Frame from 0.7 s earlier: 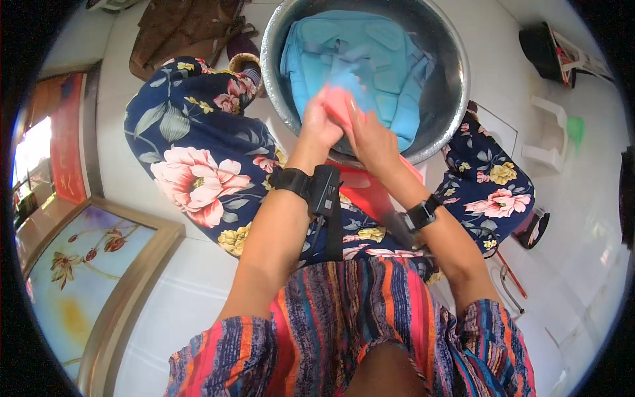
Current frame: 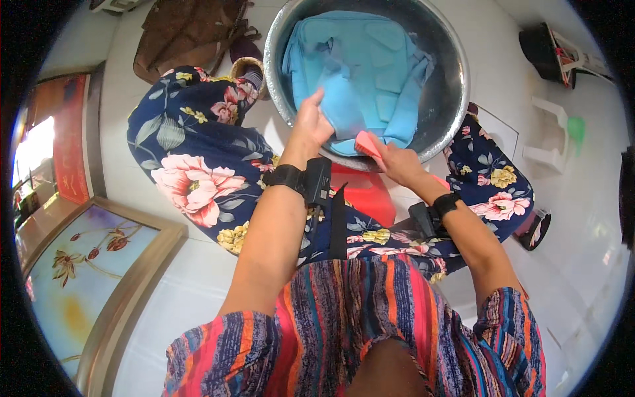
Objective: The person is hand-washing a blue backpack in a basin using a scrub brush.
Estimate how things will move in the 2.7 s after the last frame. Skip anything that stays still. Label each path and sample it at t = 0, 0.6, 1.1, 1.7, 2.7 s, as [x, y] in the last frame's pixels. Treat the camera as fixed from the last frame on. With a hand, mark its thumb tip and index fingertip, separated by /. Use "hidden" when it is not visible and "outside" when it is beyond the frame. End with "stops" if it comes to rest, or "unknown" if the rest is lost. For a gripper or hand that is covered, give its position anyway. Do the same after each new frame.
pink scrub brush: [371, 148] [389, 125] [366, 138] [379, 113] [329, 107]
left hand: [320, 87]/[338, 85] [329, 89]/[346, 90] [351, 129]/[348, 125] [346, 146]/[343, 140] [315, 145]/[315, 146]
right hand: [376, 159]/[371, 132] [384, 131]/[390, 110] [364, 141]/[370, 125] [379, 120]/[382, 106] [334, 115]/[325, 100]

